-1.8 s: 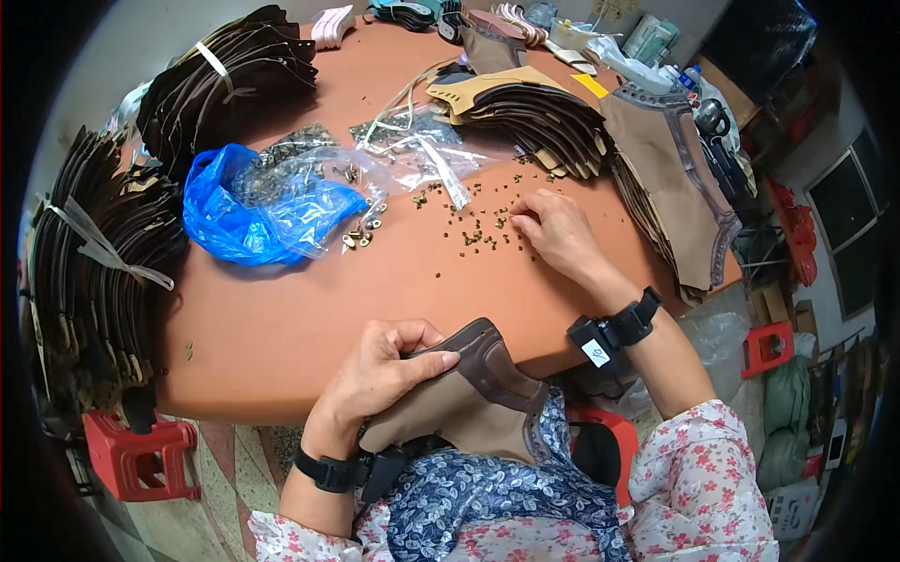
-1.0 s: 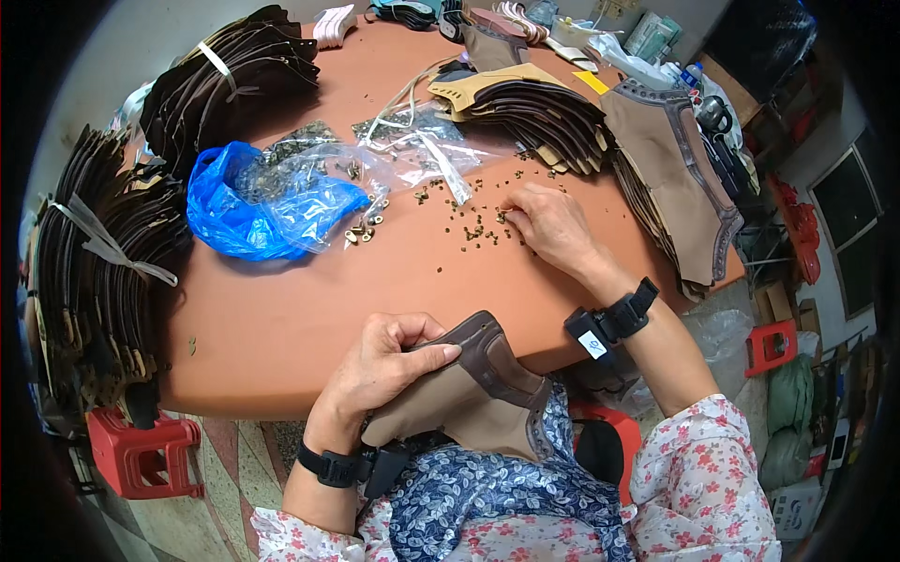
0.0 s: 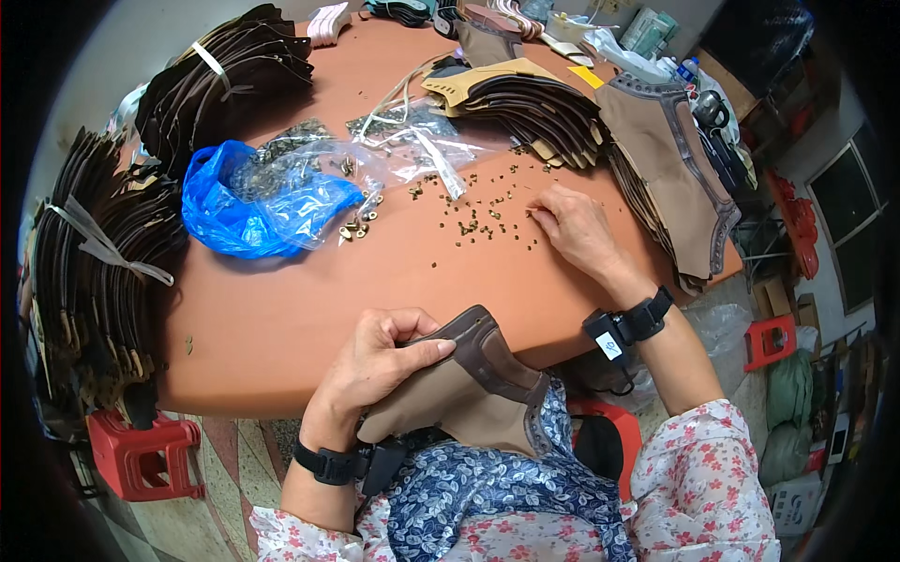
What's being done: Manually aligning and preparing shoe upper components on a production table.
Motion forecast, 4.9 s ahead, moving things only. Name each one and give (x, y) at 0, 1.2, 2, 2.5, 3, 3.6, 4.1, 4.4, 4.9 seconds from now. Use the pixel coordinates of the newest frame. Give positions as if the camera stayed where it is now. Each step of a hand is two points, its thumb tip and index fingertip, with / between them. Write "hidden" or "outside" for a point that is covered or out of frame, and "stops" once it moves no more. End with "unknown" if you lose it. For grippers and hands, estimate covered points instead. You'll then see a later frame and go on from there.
brown shoe upper: (464, 386) (459, 390) (449, 395) (447, 395) (474, 399) (537, 377) (475, 376) (483, 359) (498, 345)
left hand: (450, 345)/(448, 347) (452, 345)/(452, 349) (449, 350)/(457, 344) (446, 342)/(456, 341) (428, 365)/(441, 350) (406, 469)/(417, 410) (449, 370)/(461, 342) (454, 322)/(467, 303) (464, 320)/(471, 313)
right hand: (537, 211)/(537, 208) (515, 315)/(518, 303) (485, 346)/(479, 328) (483, 356)/(467, 328) (547, 386)/(552, 362) (617, 356)/(615, 330) (525, 302)/(517, 258) (512, 278)/(502, 258) (527, 200)/(525, 195)

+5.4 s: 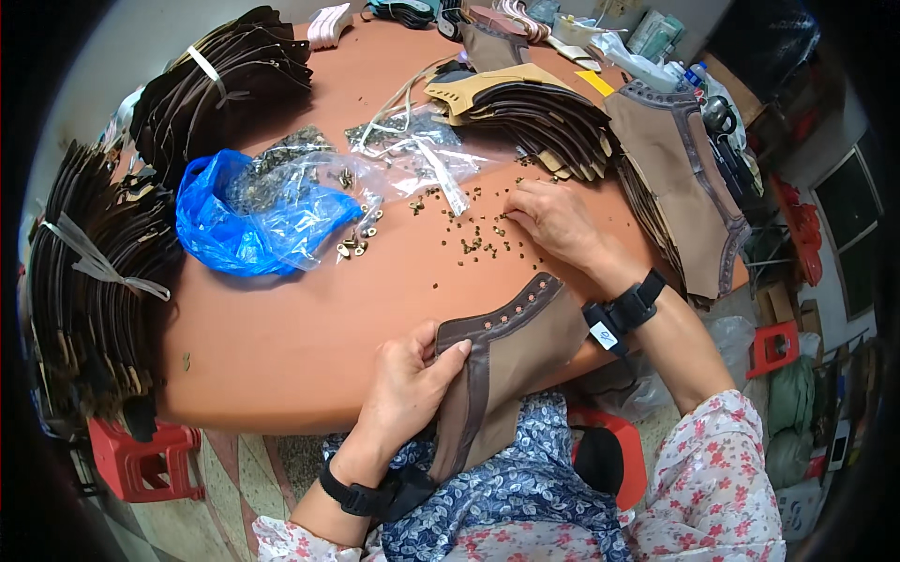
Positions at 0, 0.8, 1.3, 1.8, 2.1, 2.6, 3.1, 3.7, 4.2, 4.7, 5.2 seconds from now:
brown shoe upper: (501, 365) (501, 365) (494, 372) (486, 387) (486, 388) (489, 387) (493, 388) (507, 371) stops
right hand: (515, 213)/(515, 211) (518, 215)/(518, 213) (525, 300)/(533, 293) (489, 334)/(498, 329) (488, 335)/(496, 328) (479, 325)/(479, 317) (487, 328)/(488, 319) (540, 210)/(542, 206) (521, 205)/(522, 202) (565, 244)/(567, 239) (571, 250)/(569, 246)

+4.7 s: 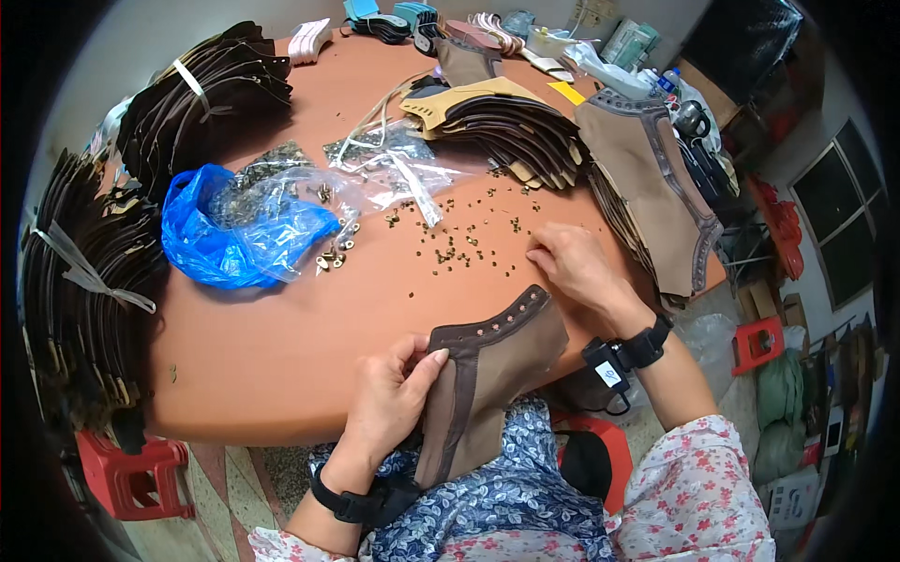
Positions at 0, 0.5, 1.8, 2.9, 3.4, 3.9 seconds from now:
brown shoe upper: (485, 371) (486, 372) hidden (468, 394) stops
right hand: (536, 252)/(538, 247) (542, 258)/(540, 254) (529, 251)/(533, 245) (462, 339)/(468, 331) (461, 338)/(466, 329) (454, 337)/(452, 326)

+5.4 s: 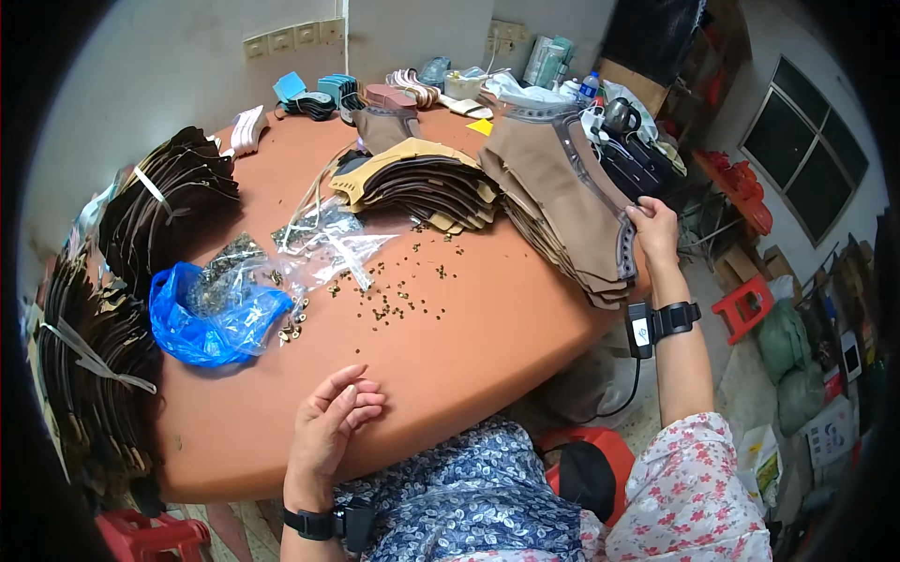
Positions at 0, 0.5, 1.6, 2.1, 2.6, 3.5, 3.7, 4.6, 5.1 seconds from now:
brown shoe upper: (562, 190) (544, 168) (555, 171) stops
brown shoe upper: (401, 153) (401, 153) (399, 159) (411, 123) (421, 259) (452, 457) stops
left hand: (346, 386)/(360, 367) (348, 389)/(363, 371) (353, 392)/(369, 373) (358, 392)/(376, 374) (306, 381)/(341, 349) (375, 416)/(382, 415) (384, 409)/(390, 411) stops
right hand: (624, 207)/(635, 197) (559, 233)/(561, 189) (445, 156)/(452, 153) (466, 127)/(466, 122) (508, 241)/(497, 230) (492, 403)/(487, 396) (474, 353)/(472, 346) (430, 306)/(426, 301) (426, 299)/(426, 296)

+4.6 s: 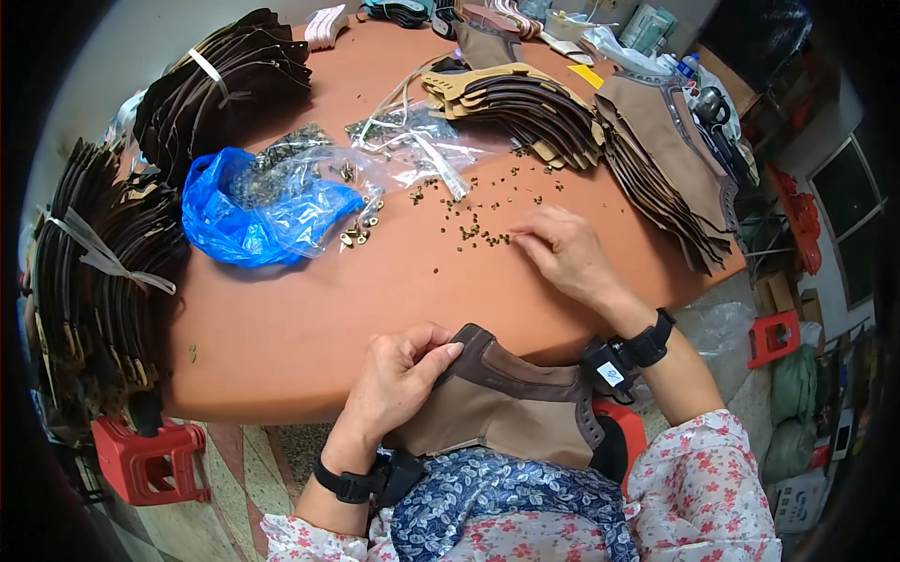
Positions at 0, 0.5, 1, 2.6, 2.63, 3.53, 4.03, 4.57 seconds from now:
right hand: (525, 238)/(520, 232) (521, 230)/(520, 226) (484, 226)/(469, 214) (521, 161)/(519, 153) (518, 161)/(519, 154) (539, 185)/(539, 179) (557, 175)/(548, 167) (536, 156)/(529, 148)

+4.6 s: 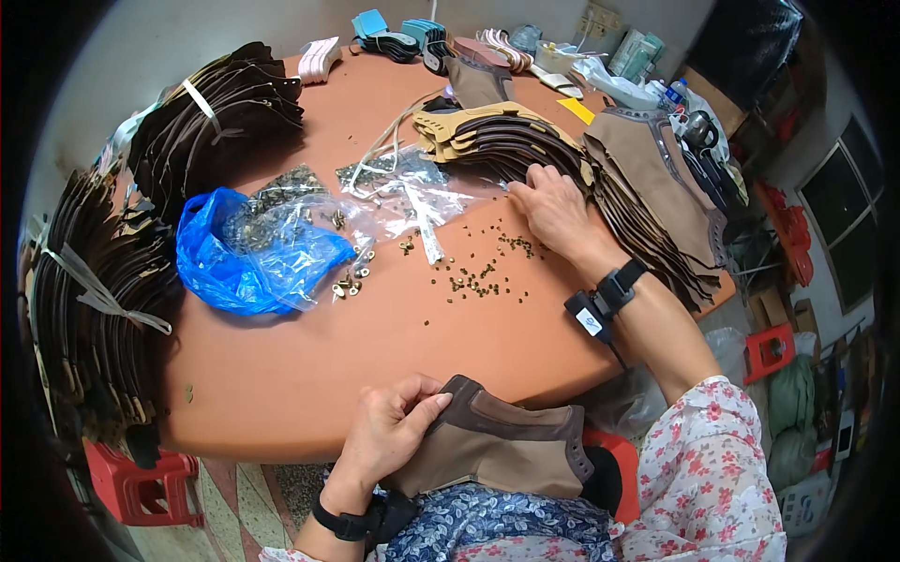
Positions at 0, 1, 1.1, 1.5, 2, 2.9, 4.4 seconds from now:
right hand: (525, 199)/(518, 191) (530, 201)/(528, 199) (532, 203)/(530, 201) (529, 198)/(524, 195) (525, 203)/(524, 204) (521, 238)/(507, 228) (557, 218)/(548, 213)

